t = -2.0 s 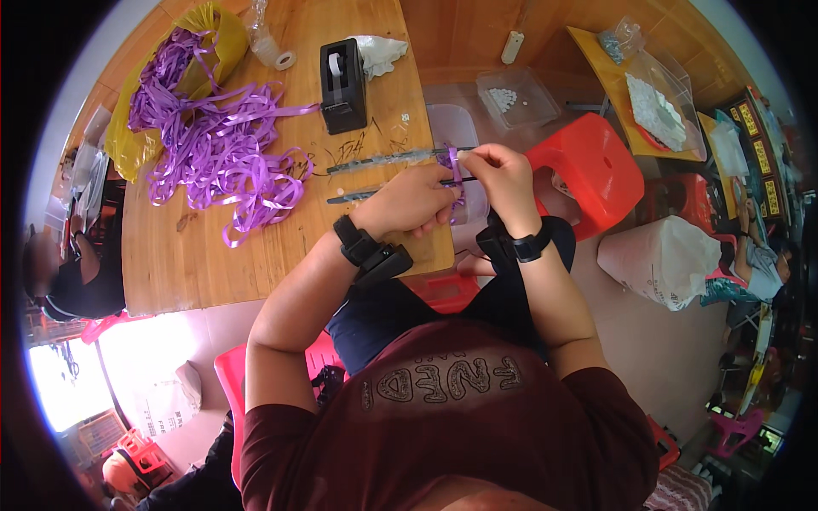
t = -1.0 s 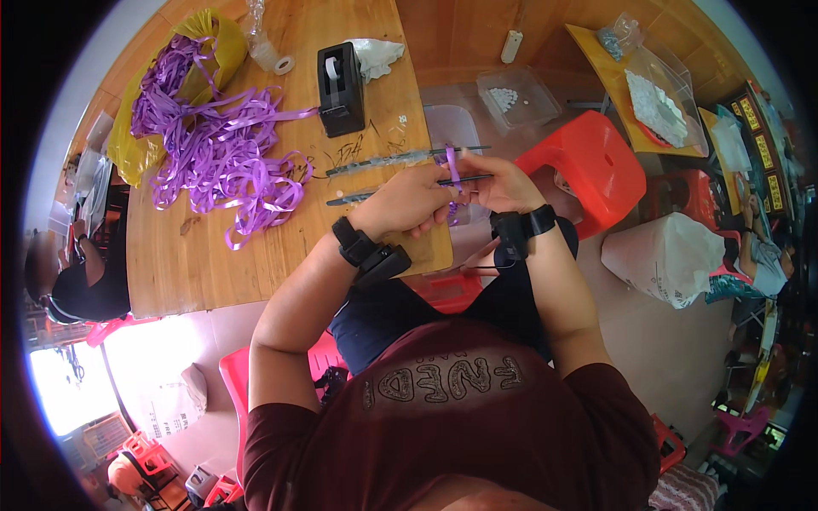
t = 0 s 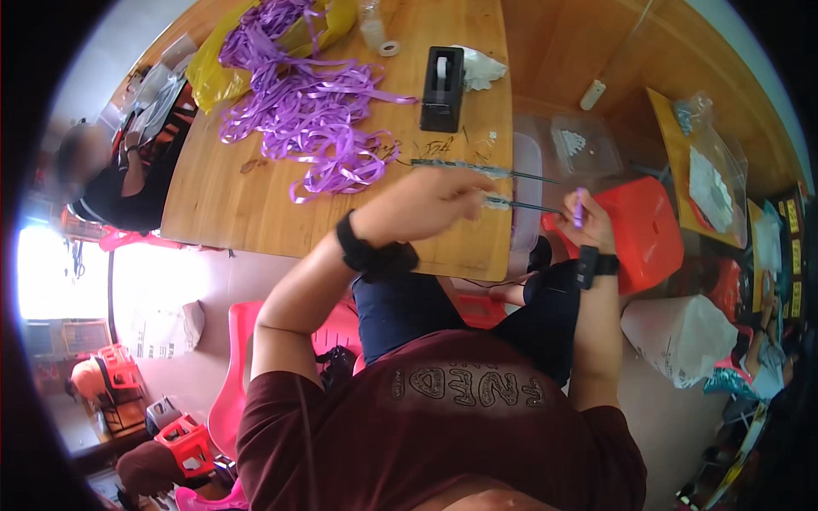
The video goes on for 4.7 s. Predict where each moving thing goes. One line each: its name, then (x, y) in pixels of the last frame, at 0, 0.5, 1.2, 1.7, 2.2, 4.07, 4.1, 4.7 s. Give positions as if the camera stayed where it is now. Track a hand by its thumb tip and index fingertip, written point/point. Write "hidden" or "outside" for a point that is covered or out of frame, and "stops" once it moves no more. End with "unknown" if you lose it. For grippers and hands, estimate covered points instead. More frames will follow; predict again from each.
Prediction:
purple ribbon strip: hidden (348, 138) (470, 206) (479, 201) (480, 242) (571, 237) (571, 237) (565, 226)
left hand: (472, 196)/(487, 184) (347, 143)/(335, 146) (495, 278)/(481, 268) (473, 271)/(470, 263) (400, 163)/(409, 153) (516, 242)/(520, 242) (515, 240)/(518, 242) (509, 225)/(511, 238)
right hand: (582, 195)/(575, 200) (550, 199)/(544, 199) (516, 237)/(508, 223) (500, 272)/(500, 224) (531, 264)/(526, 246) (611, 231)/(610, 221) (611, 233)/(610, 221) (600, 232)/(598, 218)

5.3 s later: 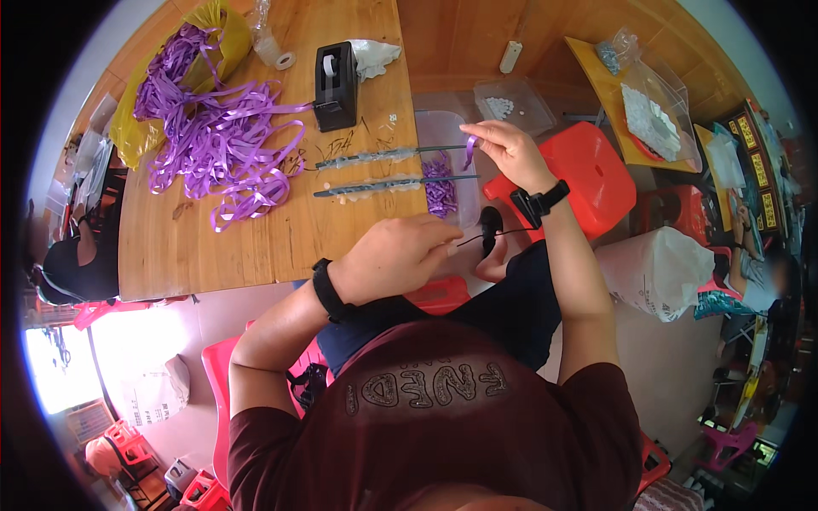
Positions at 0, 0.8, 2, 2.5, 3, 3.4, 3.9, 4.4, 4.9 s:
purple ribbon strip: (469, 153) (443, 196) (442, 228) (437, 207) (446, 237) (450, 258) (462, 253) (433, 134) (443, 163)
left hand: (447, 252)/(457, 234) (427, 167)/(443, 144) (445, 278)/(443, 276) (450, 261)/(440, 264) (455, 298)/(445, 296) (457, 362)/(457, 354) (457, 337)/(469, 324) (423, 132)/(420, 127) (436, 149)/(433, 145)
right hand: (478, 144)/(465, 130) (435, 226)/(434, 237) (436, 307)/(432, 311) (450, 237)/(448, 226) (439, 211)/(435, 206) (442, 214)/(436, 212) (464, 231)/(448, 223) (436, 92)/(426, 87) (446, 139)/(445, 141)

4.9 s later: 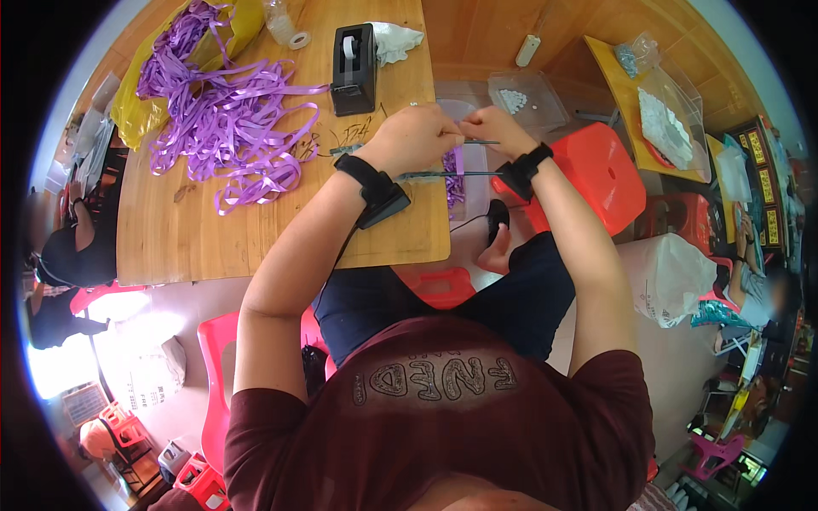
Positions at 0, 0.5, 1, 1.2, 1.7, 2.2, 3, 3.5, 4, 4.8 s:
purple ribbon strip: (458, 156) (454, 159) (456, 175) (454, 181) (460, 199) (460, 160) (453, 143) (453, 158) stops
left hand: (453, 142)/(449, 137) (452, 143)/(444, 140) (455, 141)/(446, 139) (455, 141)/(447, 140) (449, 137)/(444, 137) (436, 119)/(437, 124) (440, 122)/(439, 124) (451, 140)/(445, 140) (450, 140)/(444, 140) (458, 167)/(452, 187)
right hand: (461, 131)/(459, 132) (442, 185)/(436, 176) (453, 214)/(452, 208) (454, 226)/(449, 229) (466, 275)/(449, 264) (469, 157)/(467, 127) (448, 117)/(441, 109) (466, 159)/(454, 142) (450, 180)/(443, 182) (465, 174)/(459, 182)

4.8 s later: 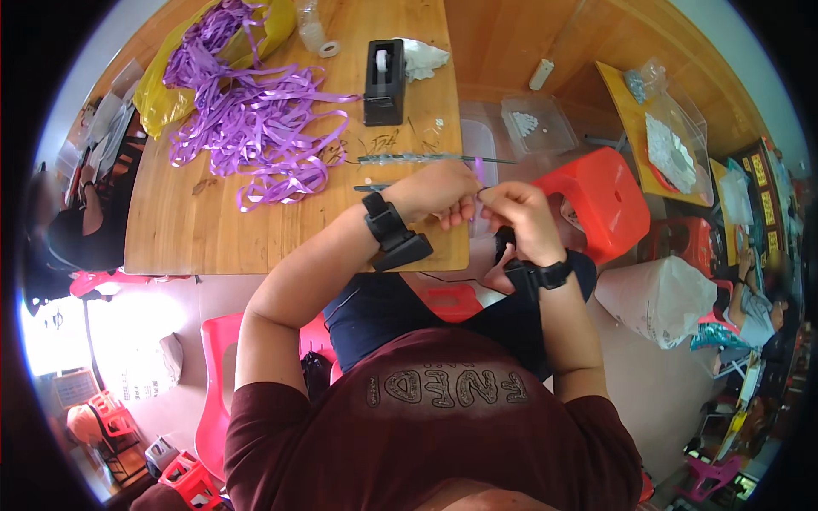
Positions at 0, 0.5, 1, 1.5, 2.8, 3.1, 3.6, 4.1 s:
piece of clear tape: hidden (385, 77) (379, 93) (391, 118) (478, 166) hidden hidden hidden
left hand: (481, 183)/(474, 202) (482, 196)/(473, 214) (492, 202)/(477, 218) (493, 210)/(476, 217) (480, 209)/(479, 194) stops
right hand: (488, 190)/(481, 197) (385, 77)/(392, 83) (384, 98)/(392, 108) (390, 121)/(399, 129) (491, 170)/(501, 163) (485, 177)/(481, 178) (528, 171)/(511, 159) (482, 176)/(465, 174)

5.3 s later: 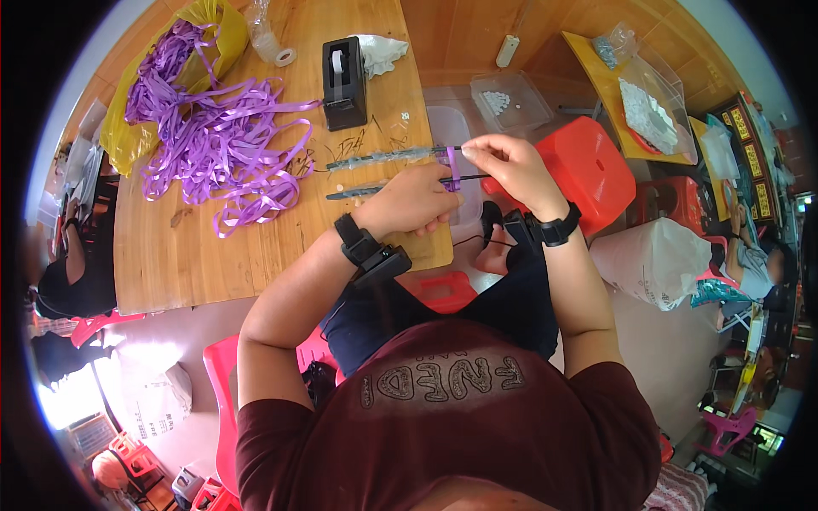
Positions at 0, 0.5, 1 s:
piece of clear tape: (459, 151) (442, 157) (449, 160)

